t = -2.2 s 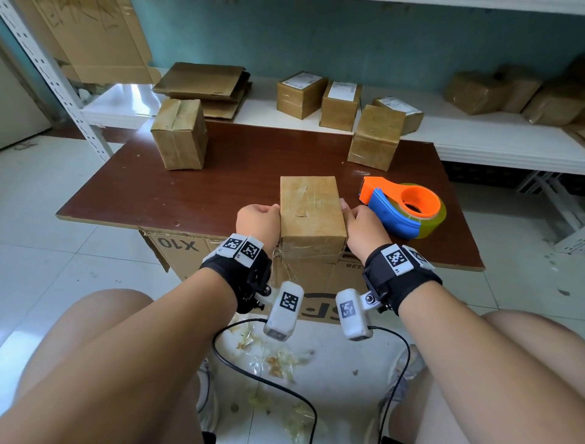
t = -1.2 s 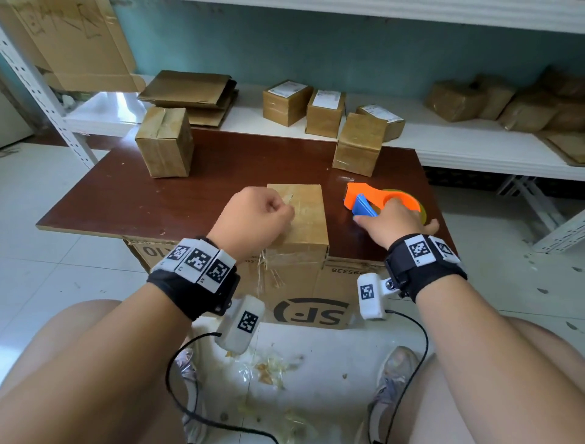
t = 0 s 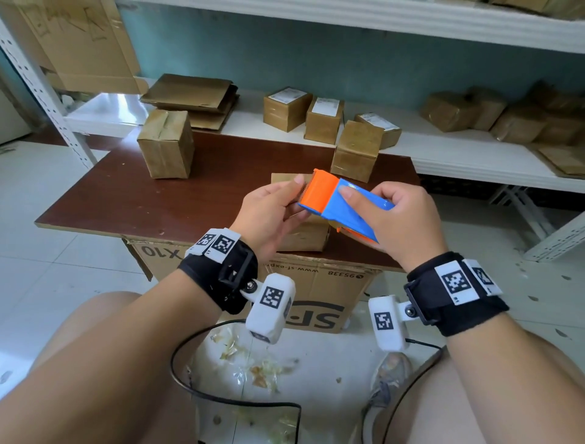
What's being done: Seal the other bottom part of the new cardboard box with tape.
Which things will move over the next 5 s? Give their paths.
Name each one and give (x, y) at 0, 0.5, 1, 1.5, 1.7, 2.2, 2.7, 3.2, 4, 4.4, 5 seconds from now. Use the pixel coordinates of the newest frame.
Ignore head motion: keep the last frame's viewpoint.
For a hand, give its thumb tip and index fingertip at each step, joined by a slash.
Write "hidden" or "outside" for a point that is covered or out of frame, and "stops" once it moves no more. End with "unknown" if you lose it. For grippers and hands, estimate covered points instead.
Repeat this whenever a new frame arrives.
small brown cardboard box: (302, 216) (302, 216) (302, 216) (302, 216) (302, 216) (302, 216) (302, 216) (302, 216) (302, 216) (314, 210) (316, 230)
orange and blue tape dispenser: (347, 207) (340, 211) (332, 213) (333, 217) (346, 226) (376, 244) (391, 226) (377, 209) (417, 223) stops
strip of clear tape: hidden hidden hidden hidden (285, 191) (253, 196) (306, 199) (339, 206) (266, 157) (272, 163) (295, 162)
left hand: (299, 179)/(308, 187) (300, 185)/(307, 192) (290, 189)/(297, 195) (286, 189)/(292, 193) (256, 172)/(258, 174) (180, 158)/(185, 159) (243, 176)/(249, 184) (323, 208)/(320, 214) (240, 127)/(252, 141) (247, 139)/(257, 149) (267, 146)/(281, 156)
right hand: (346, 188)/(371, 218) (341, 193)/(369, 222) (323, 205)/(364, 225) (325, 212)/(367, 234) (337, 219)/(379, 240) (370, 242)/(409, 258) (385, 221)/(426, 242) (372, 198)/(402, 221) (289, 233)/(289, 205) (285, 222)/(339, 211) (310, 222)/(288, 183)

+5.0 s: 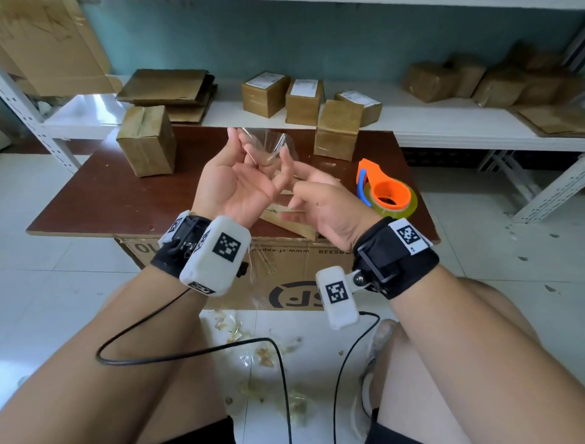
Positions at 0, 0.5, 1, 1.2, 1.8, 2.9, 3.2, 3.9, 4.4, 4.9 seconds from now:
small brown cardboard box: (291, 212) (291, 212) (291, 212) (291, 212) (291, 212) (296, 199) (295, 201) (292, 197) stops
strip of clear tape: (270, 145) (271, 144) (267, 143) (269, 148) (261, 163) (284, 171) (278, 179) (283, 162) (294, 171) (290, 170)
left hand: (241, 131)/(254, 140) (248, 139)/(257, 148) (243, 136)/(252, 140) (242, 133)/(251, 139) (224, 129)/(230, 139) (228, 136)/(232, 142) (220, 154)/(220, 161) (225, 161)/(215, 153) (232, 165)/(233, 165) (229, 158)/(225, 165)
right hand: (289, 201)/(266, 166) (296, 166)/(292, 159) (297, 166)/(299, 173) (304, 172)/(304, 177) (299, 211)/(309, 208) (338, 185)/(338, 197) (337, 178)/(334, 196) (350, 171)/(351, 166) (356, 159)/(357, 171) (346, 161)/(347, 176)

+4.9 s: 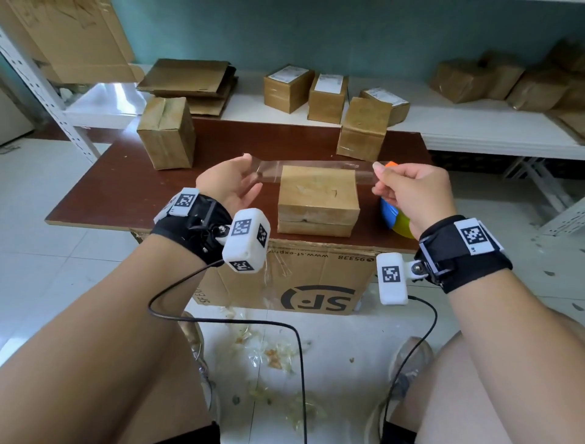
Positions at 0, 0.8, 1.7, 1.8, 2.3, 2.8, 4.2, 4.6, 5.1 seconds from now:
small brown cardboard box: (318, 200) (318, 200) (318, 200) (318, 200) (318, 200) (318, 200) (310, 192) (310, 163) (344, 167)
strip of clear tape: (315, 171) (316, 178) (316, 186) (316, 186) (312, 186) (312, 188) hidden hidden hidden
left hand: (252, 156)/(247, 163) (251, 163)/(245, 173) (254, 172)/(245, 187) (254, 173)/(246, 188) (250, 189)/(254, 192) (265, 195)/(265, 204) (267, 148)/(245, 180) (235, 129)/(298, 139) (286, 135)/(304, 158)
right hand: (376, 165)/(377, 181) (378, 175)/(380, 195) (378, 181)/(377, 196) (377, 182)/(377, 196) (367, 188)/(368, 202) (353, 191)/(358, 210) (363, 184)/(362, 146) (358, 189)/(375, 135) (349, 156)/(420, 125)

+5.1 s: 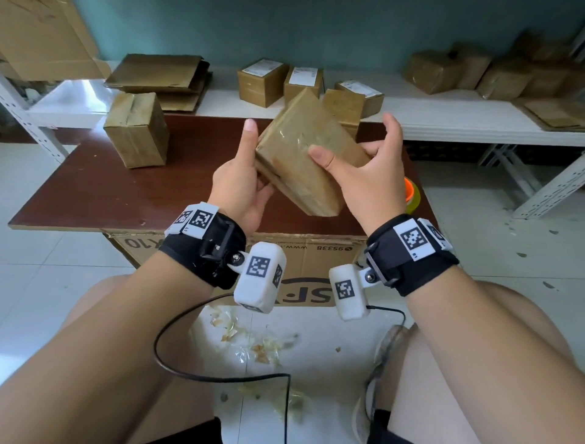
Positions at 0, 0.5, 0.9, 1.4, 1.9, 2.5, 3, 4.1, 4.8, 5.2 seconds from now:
small brown cardboard box: (309, 154) (299, 170) (296, 170) (288, 164) (290, 149) (294, 147) (294, 144) (272, 134) (287, 122) (281, 127)
left hand: (252, 125)/(274, 149) (249, 130)/(295, 149) (297, 146)/(289, 153) (270, 136)/(277, 164) (275, 127)/(284, 139) (277, 116)/(288, 131) (280, 110)/(288, 117) (240, 110)/(267, 120) (282, 117)/(277, 117) (281, 139)/(270, 126)
right hand: (314, 144)/(385, 111) (304, 150)/(369, 124) (302, 156)/(346, 127) (285, 164)/(332, 135) (285, 152)/(336, 110) (293, 162)/(334, 109) (293, 161)/(331, 104) (278, 141)/(332, 97) (299, 107)/(334, 98) (303, 123)/(321, 97)

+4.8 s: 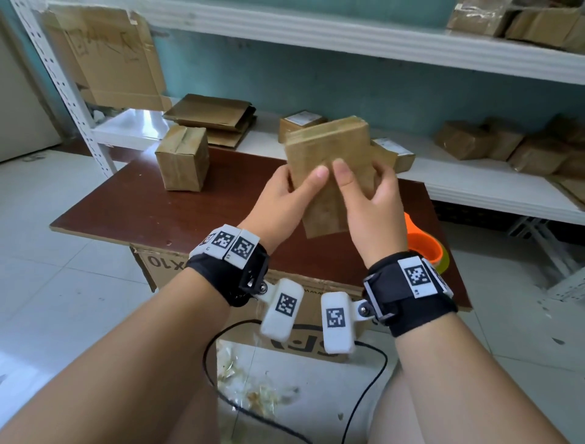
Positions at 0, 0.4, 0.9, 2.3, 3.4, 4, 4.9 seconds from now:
small brown cardboard box: (330, 172) (324, 176) (318, 180) (339, 180) (353, 175) (339, 199) (311, 164)
left hand: (323, 166)/(317, 165) (319, 186)/(309, 172) (321, 190)/(307, 170) (347, 222)/(317, 174) (355, 199)/(345, 197) (329, 170)/(324, 195) (305, 155)/(285, 159)
right hand: (341, 160)/(373, 154) (342, 173)/(361, 153) (322, 175)/(353, 155) (369, 171)/(367, 168) (371, 181)/(400, 172) (345, 218)/(388, 161) (324, 174)/(325, 174)

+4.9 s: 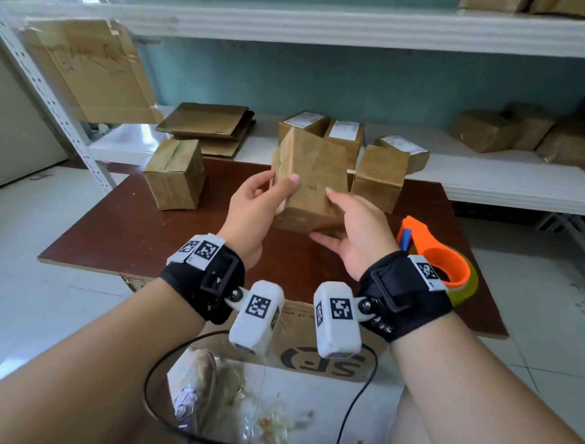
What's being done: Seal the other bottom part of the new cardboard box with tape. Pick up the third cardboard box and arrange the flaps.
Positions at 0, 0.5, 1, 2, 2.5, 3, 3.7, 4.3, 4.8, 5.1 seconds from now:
small cardboard box with holes: (175, 174) (175, 174) (175, 174) (175, 174) (175, 174) (239, 189) (320, 201) (322, 220) (316, 240) (315, 240)
left hand: (301, 172)/(281, 173) (271, 167)/(284, 182) (260, 167)/(276, 175) (205, 197)/(197, 197) (106, 156)/(129, 174) (185, 157)/(223, 181) (275, 186)/(279, 182) (292, 221)/(306, 224) (304, 228)/(297, 228) (305, 228)/(302, 228)
right hand: (326, 190)/(327, 189) (314, 182)/(312, 180) (324, 189)/(319, 194) (270, 209)/(273, 192) (174, 169)/(197, 171) (241, 178)/(242, 188) (337, 198)/(331, 207) (352, 197)/(345, 215) (321, 241)/(333, 271) (311, 255)/(334, 227)

